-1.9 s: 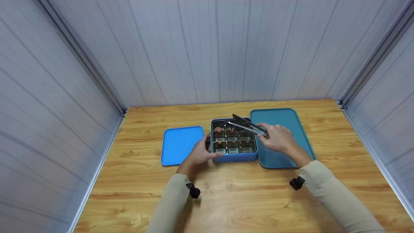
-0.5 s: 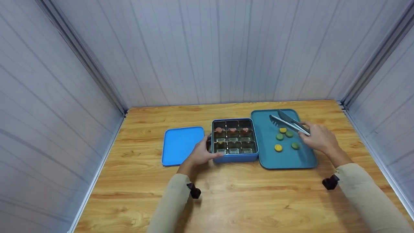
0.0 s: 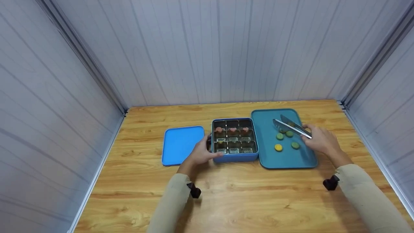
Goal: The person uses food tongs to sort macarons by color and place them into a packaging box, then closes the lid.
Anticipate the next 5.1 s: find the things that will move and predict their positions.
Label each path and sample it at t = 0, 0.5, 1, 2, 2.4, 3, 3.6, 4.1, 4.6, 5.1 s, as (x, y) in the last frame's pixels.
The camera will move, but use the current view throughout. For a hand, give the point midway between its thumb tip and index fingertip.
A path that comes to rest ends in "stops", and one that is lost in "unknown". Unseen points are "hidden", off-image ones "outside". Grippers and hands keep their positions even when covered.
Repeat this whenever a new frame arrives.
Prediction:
metal food tongs: (292, 127) (294, 129) (294, 129) (287, 125) (282, 123) (269, 127) (254, 131) (247, 133) stops
right hand: (300, 131) (300, 134) (301, 133) (292, 128) (288, 127) (275, 129) (259, 132) (253, 134) stops

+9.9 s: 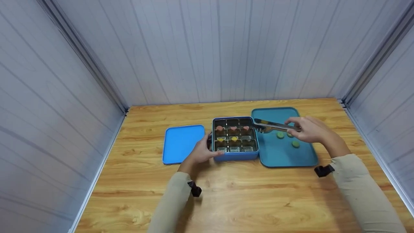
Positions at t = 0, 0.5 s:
metal food tongs: (277, 126) (266, 126)
right hand: (283, 128) (272, 127)

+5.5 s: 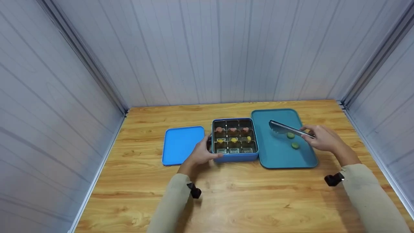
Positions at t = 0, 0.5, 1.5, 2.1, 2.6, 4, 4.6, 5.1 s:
metal food tongs: (291, 129) (283, 126) (258, 130) (243, 134) (236, 142) (247, 138) (265, 136) (283, 133)
right hand: (297, 133) (289, 130) (264, 132) (249, 135) (243, 142) (252, 139) (272, 139) (289, 138)

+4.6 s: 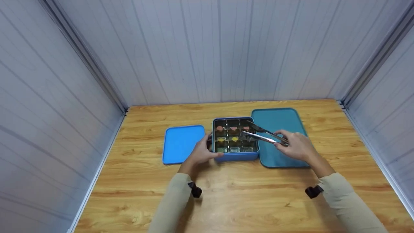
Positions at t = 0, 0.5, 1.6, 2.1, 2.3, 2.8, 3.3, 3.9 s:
metal food tongs: (266, 135) (284, 132) (303, 134) (304, 134) (304, 134) (303, 130) (295, 128) (279, 129)
right hand: (272, 138) (290, 138) (309, 140) (310, 140) (310, 140) (309, 136) (301, 133) (285, 132)

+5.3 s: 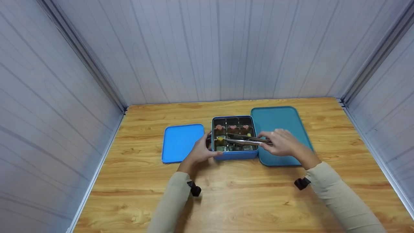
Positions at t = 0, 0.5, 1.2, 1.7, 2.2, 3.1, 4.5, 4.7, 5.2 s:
metal food tongs: (249, 140) (249, 141) (250, 138) (257, 135) (273, 133) (297, 135) (311, 142) stops
right hand: (256, 141) (256, 142) (256, 141) (263, 138) (279, 135) (302, 138) (316, 146) stops

